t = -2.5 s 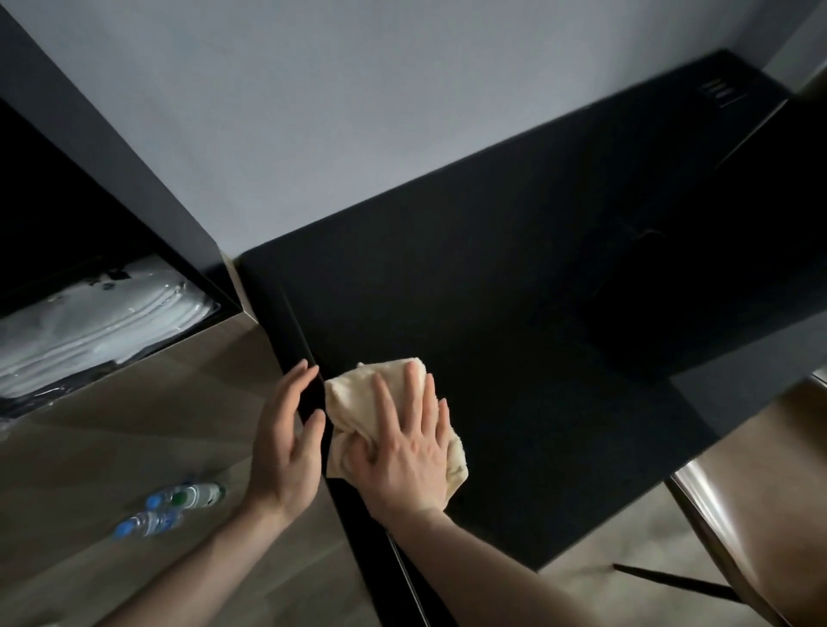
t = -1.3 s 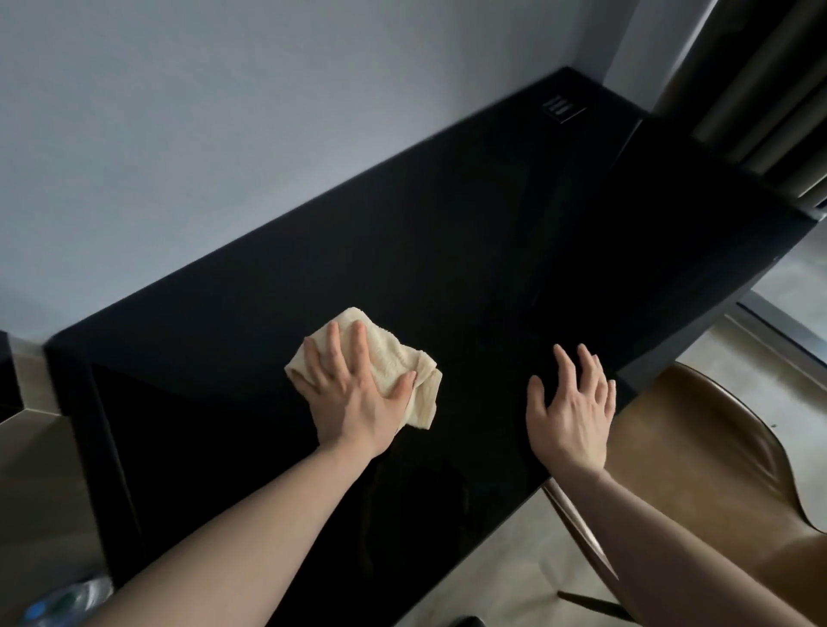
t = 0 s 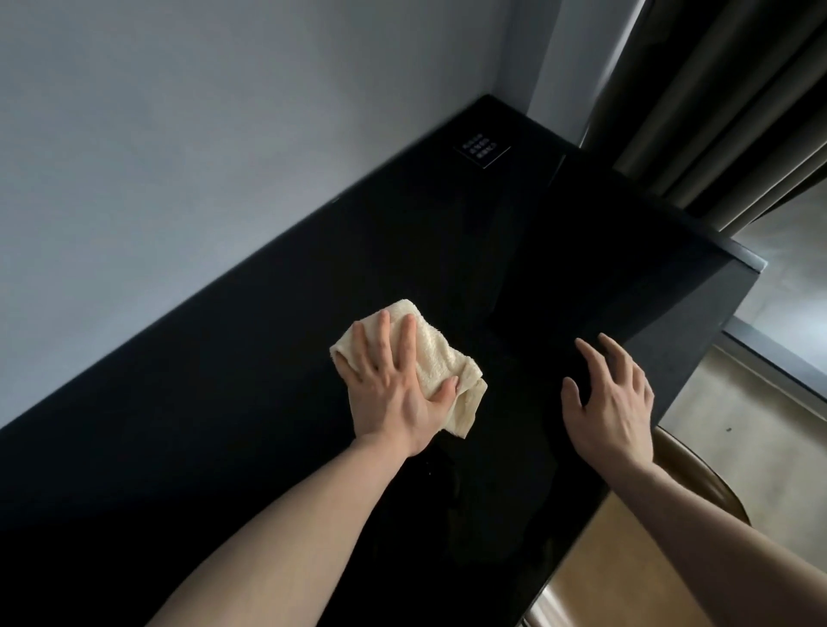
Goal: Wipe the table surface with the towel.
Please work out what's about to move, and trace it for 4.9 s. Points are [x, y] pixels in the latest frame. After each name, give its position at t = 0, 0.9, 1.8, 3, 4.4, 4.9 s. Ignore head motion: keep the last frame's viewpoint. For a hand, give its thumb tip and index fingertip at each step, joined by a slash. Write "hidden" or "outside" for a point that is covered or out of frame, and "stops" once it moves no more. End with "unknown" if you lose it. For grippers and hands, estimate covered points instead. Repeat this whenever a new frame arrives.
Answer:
cream towel: [407, 366] [563, 209] [578, 202] [592, 187] [539, 152] [411, 209]
left hand: [453, 377]/[403, 317] [601, 213]/[563, 172] [462, 258]/[441, 228] [460, 259]/[442, 226] [465, 256]/[443, 223] [366, 300]/[364, 282]
right hand: [567, 381]/[583, 343] [603, 307]/[610, 278] [542, 205]/[579, 167] [562, 196]/[586, 160] [514, 156]/[534, 126] [384, 220]/[398, 181]

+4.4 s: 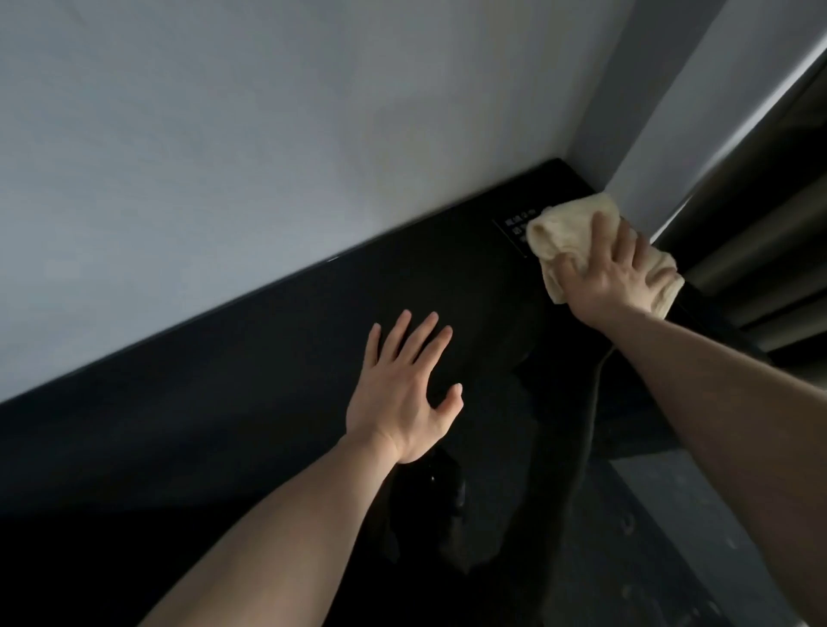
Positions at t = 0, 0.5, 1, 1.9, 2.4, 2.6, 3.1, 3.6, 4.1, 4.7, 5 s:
cream towel: [600, 256] [410, 300] [150, 390] outside outside [36, 483] [309, 392] [526, 341] [497, 237] [475, 263] [502, 259]
left hand: [460, 384]/[446, 327] [302, 429]/[316, 393] outside outside outside outside [171, 508]/[154, 422] [326, 456]/[255, 341] stops
right hand: [565, 254]/[603, 219] [372, 307]/[404, 259] [98, 413]/[135, 345] outside outside outside [267, 403]/[292, 337] [482, 336]/[521, 289] [460, 236]/[489, 201] [442, 271]/[459, 223] [459, 256]/[496, 221]

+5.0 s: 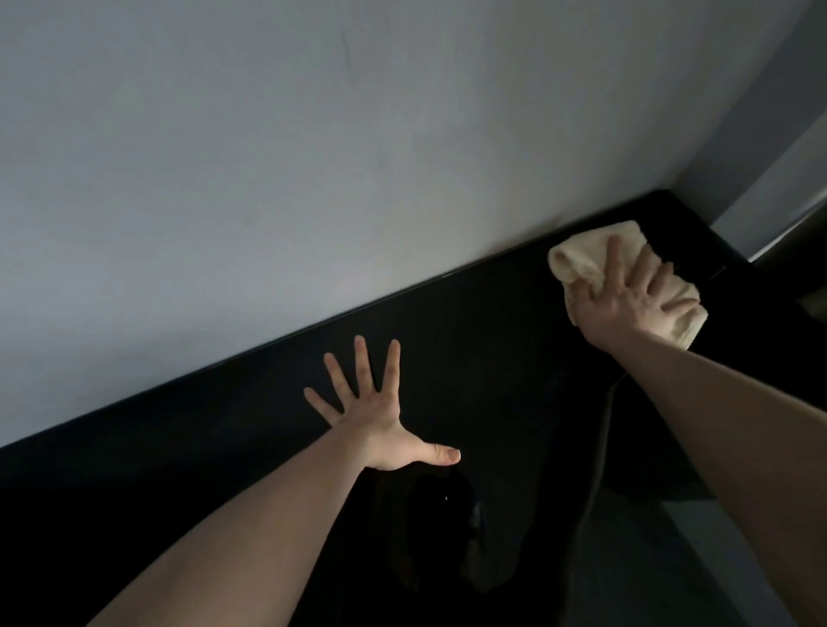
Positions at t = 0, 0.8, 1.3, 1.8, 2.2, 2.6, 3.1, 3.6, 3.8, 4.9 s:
cream towel: [624, 284] [408, 393] [140, 471] [311, 389] [183, 424] [13, 507] [122, 573] [349, 529] [439, 498] [753, 326]
left hand: [461, 460]/[393, 345] [180, 536]/[177, 471] outside outside outside outside outside outside/[80, 548] [219, 608]/[224, 504] [500, 432]/[480, 372]
right hand: [582, 278]/[617, 247] [363, 394]/[397, 342] [92, 499]/[114, 428] [279, 405]/[306, 340] [122, 434]/[182, 373] outside [77, 604]/[104, 522] [309, 538]/[347, 467] [397, 503]/[437, 440] [712, 316]/[752, 286]

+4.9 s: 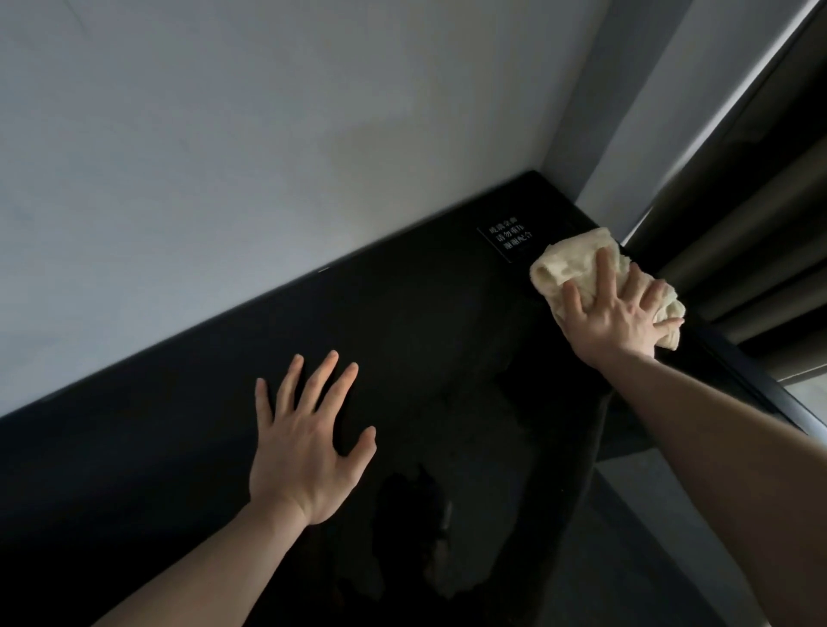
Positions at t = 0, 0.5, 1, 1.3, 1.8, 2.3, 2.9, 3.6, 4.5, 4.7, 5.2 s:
cream towel: [603, 291] [570, 338] [587, 263] [559, 288] [446, 371] [97, 501] [26, 531] outside outside outside outside
left hand: [372, 425]/[353, 365] [370, 424]/[353, 367] [370, 422]/[352, 364] [368, 419]/[350, 361] [315, 458]/[335, 426] outside outside outside outside outside outside
right hand: [569, 285]/[602, 255] [533, 350]/[566, 302] [551, 259]/[587, 230] [518, 289]/[557, 256] [402, 375]/[446, 329] [37, 529]/[91, 450] outside/[23, 469] outside outside outside outside

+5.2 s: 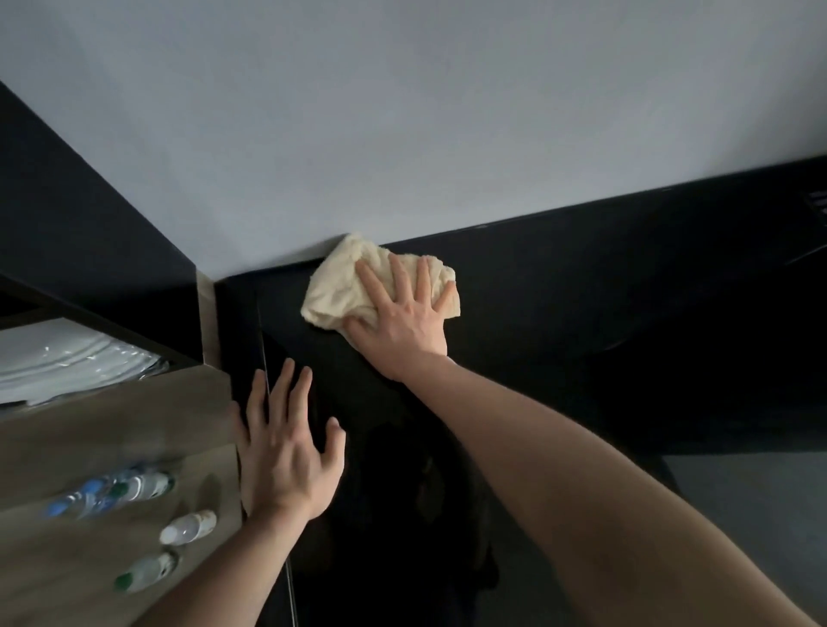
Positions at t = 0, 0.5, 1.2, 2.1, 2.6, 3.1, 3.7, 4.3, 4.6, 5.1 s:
cream towel: [377, 290] [439, 445] [425, 303] [343, 428] [437, 375] [579, 346] [745, 304] outside outside outside
left hand: [330, 421]/[302, 375] [329, 424]/[302, 376] [329, 421]/[305, 369] [360, 470]/[342, 387] [465, 404]/[446, 349] [609, 374]/[592, 316] [780, 333]/[747, 281] outside outside outside
right hand: [346, 318]/[363, 263] [414, 497]/[417, 423] [393, 326]/[419, 276] [453, 459]/[462, 390] [617, 461]/[633, 412] outside outside outside stops

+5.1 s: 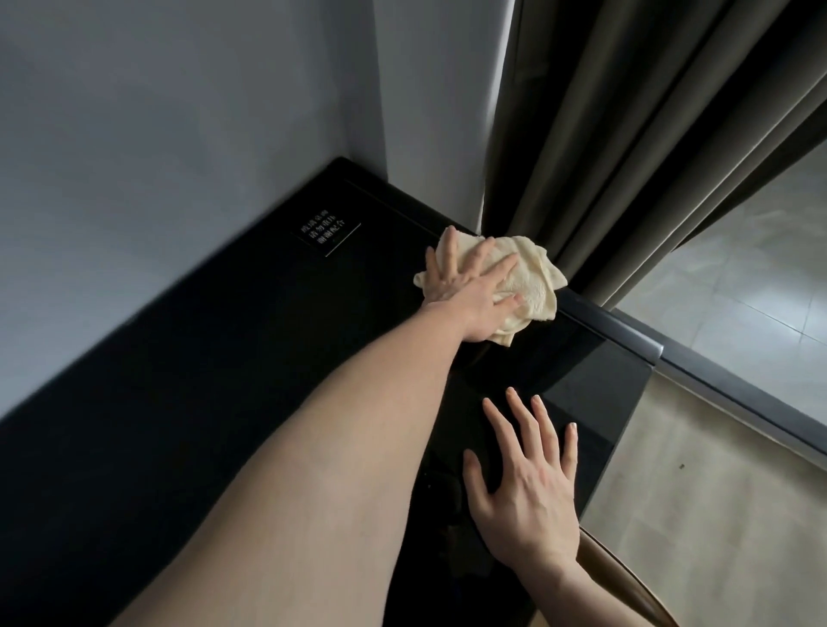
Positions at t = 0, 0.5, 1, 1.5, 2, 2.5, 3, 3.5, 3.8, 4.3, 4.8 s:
cream towel: [495, 284] [324, 290] [436, 292] [577, 338] [359, 280] [379, 399] [227, 529] outside outside outside outside
left hand: [520, 296]/[511, 254] [341, 292]/[324, 258] [467, 303]/[455, 259] [582, 354]/[600, 321] [375, 285]/[371, 249] [398, 409]/[394, 360] [242, 543]/[238, 475] outside outside outside outside
right hand: [470, 454]/[488, 402] [472, 454]/[490, 403] [471, 454]/[489, 406] [471, 457]/[490, 408] [475, 454]/[491, 405] [474, 450]/[492, 407] outside/[315, 608] outside outside outside outside

